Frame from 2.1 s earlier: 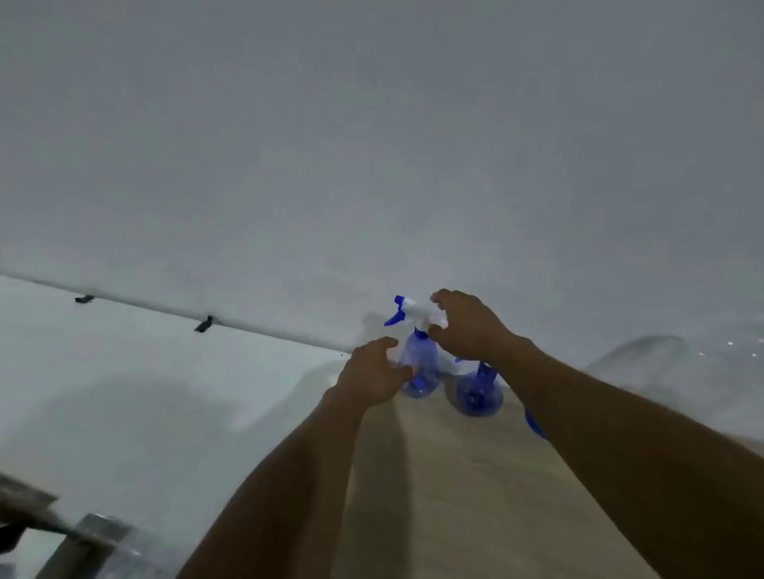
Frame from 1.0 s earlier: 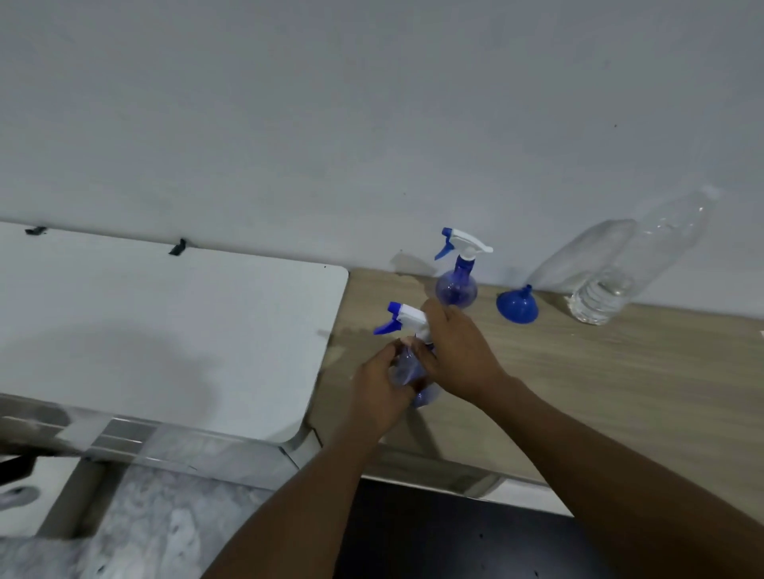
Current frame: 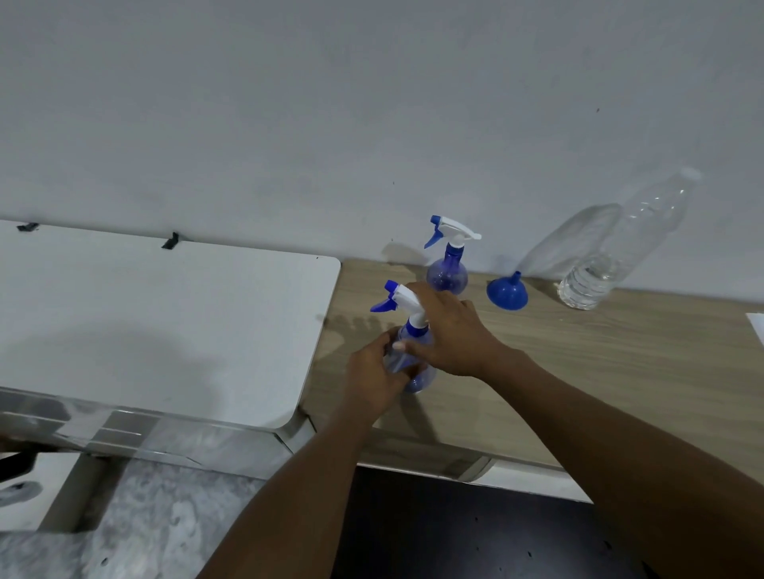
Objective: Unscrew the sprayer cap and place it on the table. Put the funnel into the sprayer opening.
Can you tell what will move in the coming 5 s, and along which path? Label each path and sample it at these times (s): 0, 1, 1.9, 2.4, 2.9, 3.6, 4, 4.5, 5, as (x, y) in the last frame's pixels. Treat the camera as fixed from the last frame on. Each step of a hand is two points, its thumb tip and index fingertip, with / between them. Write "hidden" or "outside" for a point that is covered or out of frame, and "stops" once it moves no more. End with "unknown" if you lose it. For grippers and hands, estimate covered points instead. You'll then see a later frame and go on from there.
tapered translucent blue spray bottle: (414, 362) (413, 362) (418, 360) (419, 357) (418, 348) (432, 324) (435, 335) (430, 355) (429, 360)
white sprayer cap with dark blue trigger: (406, 300) (410, 306) (482, 201) (466, 278) (469, 381) (482, 376) stops
blue plastic funnel: (507, 291) (507, 291) (507, 291) (507, 291) (507, 291) (503, 307) (519, 318) (446, 289) (433, 303)
left hand: (420, 366)/(403, 337) (416, 368)/(404, 348) (428, 363)/(421, 351) (431, 370)/(414, 344) (427, 357)/(418, 334) (441, 335)/(428, 308) (447, 347)/(427, 318) (438, 366)/(424, 340) (441, 367)/(419, 339)
right hand: (400, 341)/(404, 293) (410, 330)/(407, 313) (488, 174)/(466, 225) (465, 277)/(483, 289) (462, 391)/(468, 378) (509, 320)/(510, 295) (505, 319)/(532, 296) (445, 267)/(446, 248) (431, 330)/(454, 308)

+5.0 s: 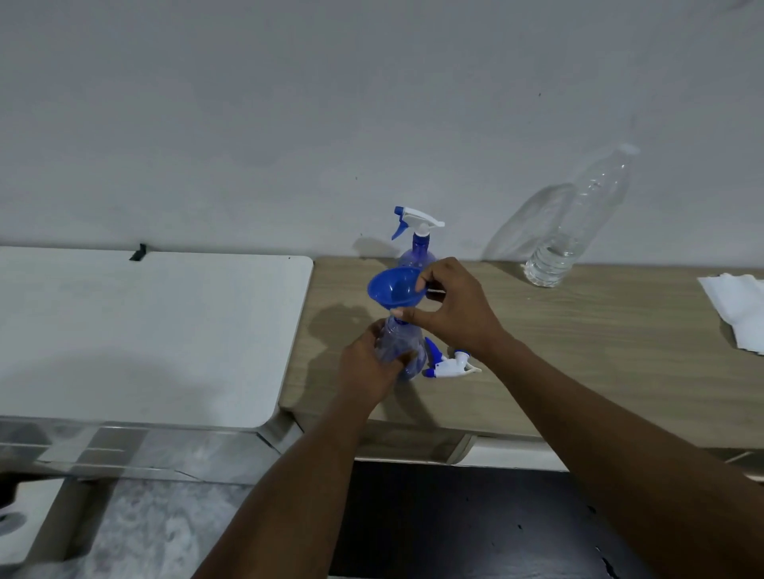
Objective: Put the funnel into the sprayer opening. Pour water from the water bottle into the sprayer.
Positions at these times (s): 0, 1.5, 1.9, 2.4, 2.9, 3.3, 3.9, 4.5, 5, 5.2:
large clear plastic water bottle: (579, 218) (607, 230) (593, 281) (539, 309) (531, 314) (530, 315) (524, 304) (528, 314) (530, 305) (531, 303)
small white bottle cap: (628, 149) (634, 169) (641, 192) (608, 229) (602, 289) (560, 377) stops
left hand: (413, 352)/(391, 327) (621, 269)/(551, 225) (608, 302)/(546, 269) (575, 337)/(520, 297) (556, 355)/(513, 308) (534, 375)/(499, 321) (423, 372)/(395, 374) (419, 345)/(392, 319) stops
right hand: (396, 316)/(417, 293) (605, 177)/(617, 167) (600, 202)/(606, 202) (572, 247)/(570, 232) (583, 299)/(590, 282) (555, 380)/(555, 363) (497, 315)/(520, 283) (502, 332)/(494, 274) (511, 320)/(496, 262) (508, 318)/(491, 259)

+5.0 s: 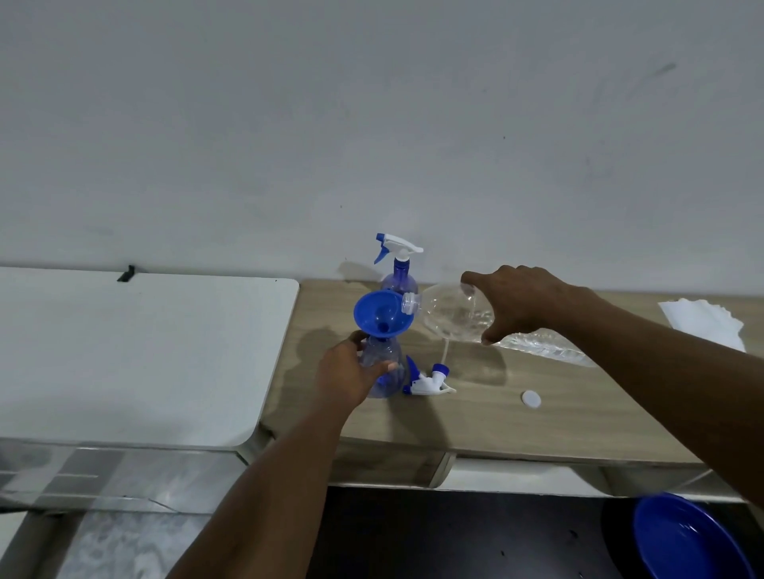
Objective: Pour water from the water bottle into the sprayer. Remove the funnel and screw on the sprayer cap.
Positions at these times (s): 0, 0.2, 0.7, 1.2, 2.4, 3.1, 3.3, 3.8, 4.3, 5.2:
blue plastic funnel: (383, 314) (383, 314) (383, 314) (383, 314) (383, 314) (383, 314) (383, 314) (383, 314) (373, 318) (473, 397)
large clear plastic water bottle: (497, 324) (497, 322) (503, 317) (508, 314) (516, 307) (484, 327) (481, 317) (491, 309) stops
right hand: (480, 338)/(466, 285) (478, 337)/(462, 282) (483, 329)/(463, 279) (488, 326)/(467, 278) (491, 322)/(471, 271) (455, 342)/(468, 291) (458, 330)/(487, 284) (467, 315)/(525, 285) (363, 341)/(358, 287) (451, 414)/(484, 390)

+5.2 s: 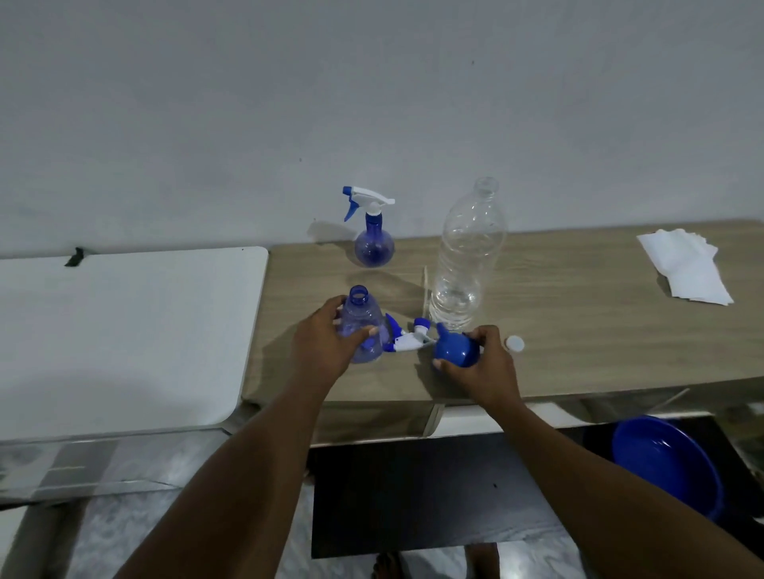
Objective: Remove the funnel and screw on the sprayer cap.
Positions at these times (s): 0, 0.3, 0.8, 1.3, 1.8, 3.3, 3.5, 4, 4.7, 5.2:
tapered translucent blue spray bottle: (362, 326) (362, 326) (350, 333) (348, 333) (357, 323) (359, 329) (359, 329) (361, 332) (364, 333) (368, 335)
white sprayer cap with dark blue trigger: (408, 340) (408, 340) (399, 340) (391, 286) (357, 151) (330, 274) (329, 272) (335, 269) (339, 271) (344, 273)
left hand: (375, 329)/(352, 301) (377, 329)/(350, 301) (363, 336)/(332, 308) (362, 336)/(333, 311) (373, 324)/(349, 300) (368, 327)/(343, 304) (369, 327)/(342, 305) (370, 329)/(347, 311) (372, 331)/(350, 312) (374, 337)/(354, 314)
right hand: (436, 367)/(468, 340) (441, 361)/(469, 330) (407, 352)/(403, 322) (399, 299)/(401, 293) (375, 151)/(377, 157) (343, 299)/(327, 271) (343, 298)/(328, 269) (342, 299)/(341, 261) (343, 299)/(343, 264) (352, 300)/(353, 271)

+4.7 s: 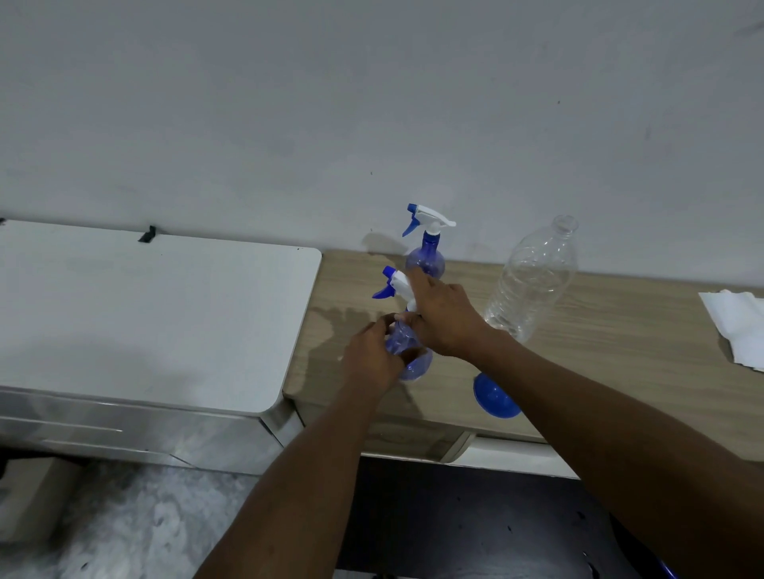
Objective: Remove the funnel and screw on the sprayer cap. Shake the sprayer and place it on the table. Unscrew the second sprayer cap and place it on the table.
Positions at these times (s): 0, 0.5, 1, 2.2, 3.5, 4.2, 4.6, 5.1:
tapered translucent blue spray bottle: (408, 349) (412, 351) (427, 375) (533, 497) (388, 280) (377, 251) stops
white sprayer cap with dark blue trigger: (401, 285) (406, 288) (422, 305) (498, 386) (385, 216) (372, 198) stops
round blue spray bottle: (425, 260) (425, 260) (425, 260) (425, 260) (425, 260) (425, 260) (419, 288) (407, 361)
white sprayer cap with lighter blue trigger: (429, 217) (429, 217) (429, 217) (429, 217) (429, 217) (429, 217) (426, 235) (408, 317)
left hand: (420, 348)/(400, 325) (421, 354)/(404, 328) (441, 376)/(421, 349) (345, 383)/(341, 364) (328, 281)/(334, 271) (348, 278)/(350, 276) (385, 312)/(381, 292) (424, 370)/(413, 351)
right hand: (400, 312)/(405, 279) (408, 315)/(412, 287) (416, 330)/(423, 307) (481, 383)/(485, 409) (382, 230)/(396, 228) (410, 177)/(417, 184) (427, 253)/(435, 244) (401, 341)/(420, 323)

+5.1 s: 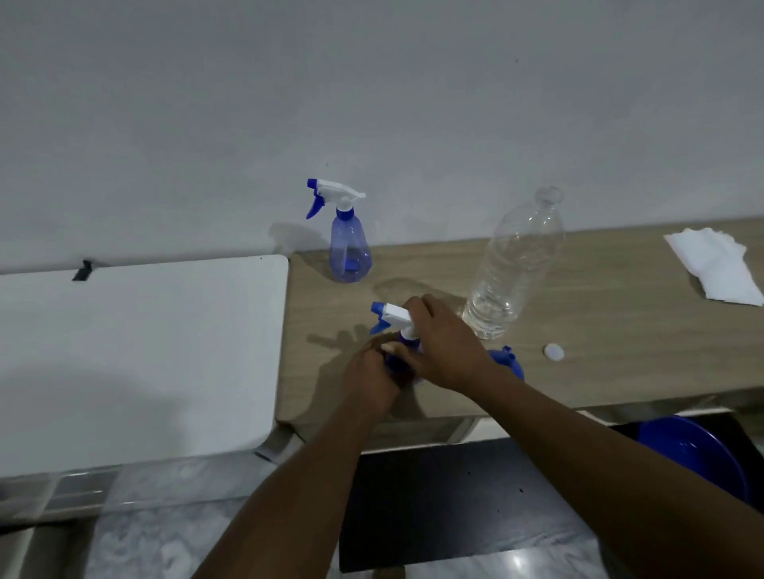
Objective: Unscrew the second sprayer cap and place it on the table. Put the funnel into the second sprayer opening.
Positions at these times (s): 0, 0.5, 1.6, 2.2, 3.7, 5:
round blue spray bottle: (401, 361) (403, 361) (400, 362) (405, 360) (418, 370) (447, 371)
white sprayer cap with lighter blue trigger: (395, 316) (391, 318) (387, 318) (401, 287) (415, 331) (415, 331)
blue plastic funnel: (507, 363) (507, 363) (507, 363) (507, 363) (495, 382) (475, 334)
left hand: (422, 368)/(407, 349) (417, 370)/(401, 344) (420, 375)/(401, 343) (418, 376)/(399, 337) (432, 394)/(417, 356) (466, 385)/(450, 359)
right hand: (393, 344)/(410, 321) (389, 350)/(400, 314) (405, 354)/(384, 315) (400, 295)/(395, 297) (472, 359)/(469, 336) (459, 366)/(485, 334)

